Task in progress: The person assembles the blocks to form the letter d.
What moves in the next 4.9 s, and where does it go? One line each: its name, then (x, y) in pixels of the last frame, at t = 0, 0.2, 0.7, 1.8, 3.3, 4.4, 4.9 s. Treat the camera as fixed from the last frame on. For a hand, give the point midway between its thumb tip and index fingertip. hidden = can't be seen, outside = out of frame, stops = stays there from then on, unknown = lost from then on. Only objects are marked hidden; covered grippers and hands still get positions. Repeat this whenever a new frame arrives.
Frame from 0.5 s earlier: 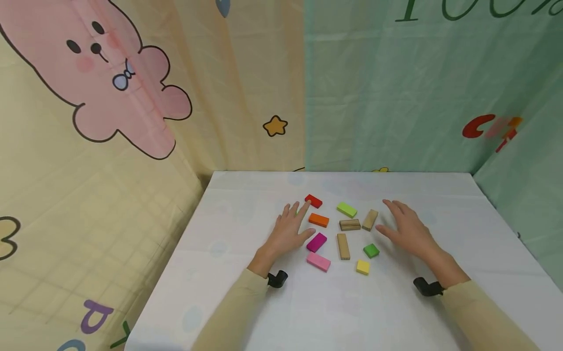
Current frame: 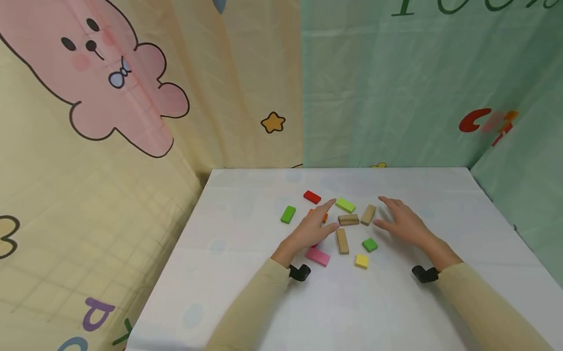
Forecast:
light wooden block: (368, 214) (368, 214) (368, 214) (368, 213) (371, 221) (367, 233) (367, 233)
left hand: (337, 213) (346, 211) (361, 212) (365, 219) (367, 227) (364, 239) (365, 239)
right hand: (376, 211) (373, 210) (370, 213) (369, 216) (371, 223) (366, 236) (366, 236)

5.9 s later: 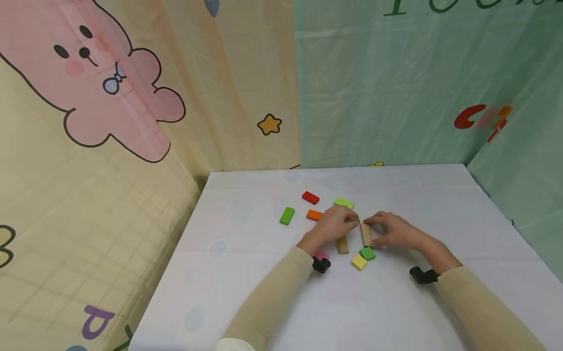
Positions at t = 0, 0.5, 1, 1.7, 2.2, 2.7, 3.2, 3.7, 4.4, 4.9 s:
dark-grained wooden block: (352, 219) (351, 220) (351, 220) (350, 219) (351, 221) (353, 215) (357, 210) (360, 208) (358, 201) (357, 202)
left hand: (359, 223) (353, 218) (351, 217) (350, 219) (351, 217) (358, 210) (355, 206) (358, 204) (355, 197) (357, 199)

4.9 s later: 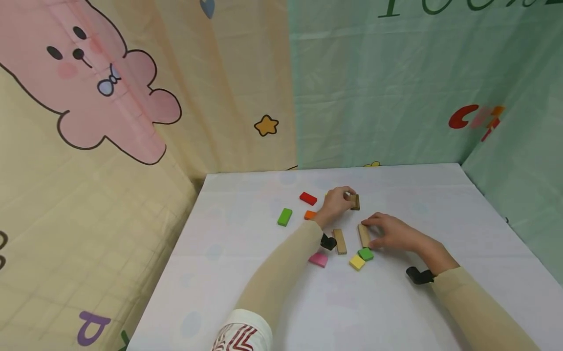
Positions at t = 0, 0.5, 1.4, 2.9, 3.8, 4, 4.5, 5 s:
light wooden block: (364, 236) (364, 239) (364, 240) (365, 243) (364, 243) (363, 245) (363, 250) (363, 252)
light wooden block: (340, 241) (340, 241) (340, 242) (354, 221) (358, 222) (358, 223) (358, 227) (358, 229)
small green square block: (365, 254) (367, 257) (367, 259) (369, 262) (366, 264) (366, 264) (364, 270) (364, 272)
left hand: (354, 199) (351, 202) (342, 243) (354, 222) (357, 221) (357, 222) (359, 227) (360, 228)
right hand: (364, 236) (364, 239) (366, 241) (367, 246) (366, 247) (365, 249) (364, 246) (362, 241)

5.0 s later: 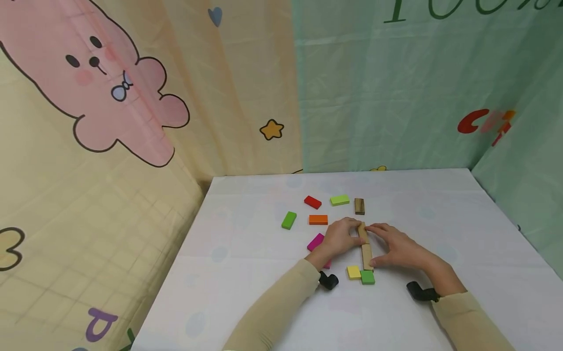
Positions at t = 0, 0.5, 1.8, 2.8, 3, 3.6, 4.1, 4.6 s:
left hand: (364, 232) (364, 233) (363, 246) (369, 253) (369, 255) stops
right hand: (366, 246) (367, 243) (371, 221) (359, 206) stops

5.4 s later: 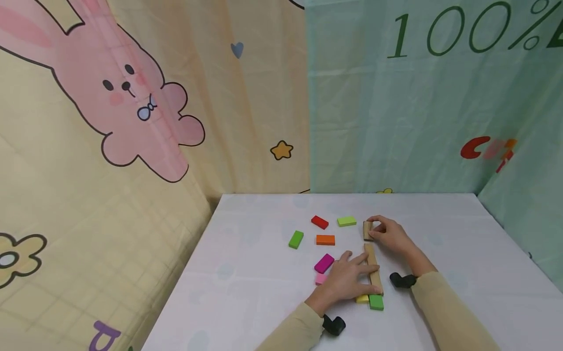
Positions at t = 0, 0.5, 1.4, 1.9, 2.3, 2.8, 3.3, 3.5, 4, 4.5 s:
right hand: (368, 228) (367, 230) (364, 234) (364, 234) (368, 227) (364, 221) (356, 216) (354, 216) (349, 219) (350, 220)

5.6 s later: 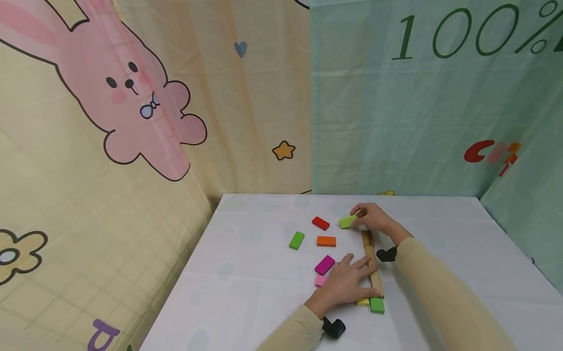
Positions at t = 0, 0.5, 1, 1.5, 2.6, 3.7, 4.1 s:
lime green block: (348, 221) (348, 219) (350, 215) (358, 215) (365, 221) stops
right hand: (351, 220) (350, 215) (353, 209) (360, 206) (364, 214) (359, 220) (359, 220)

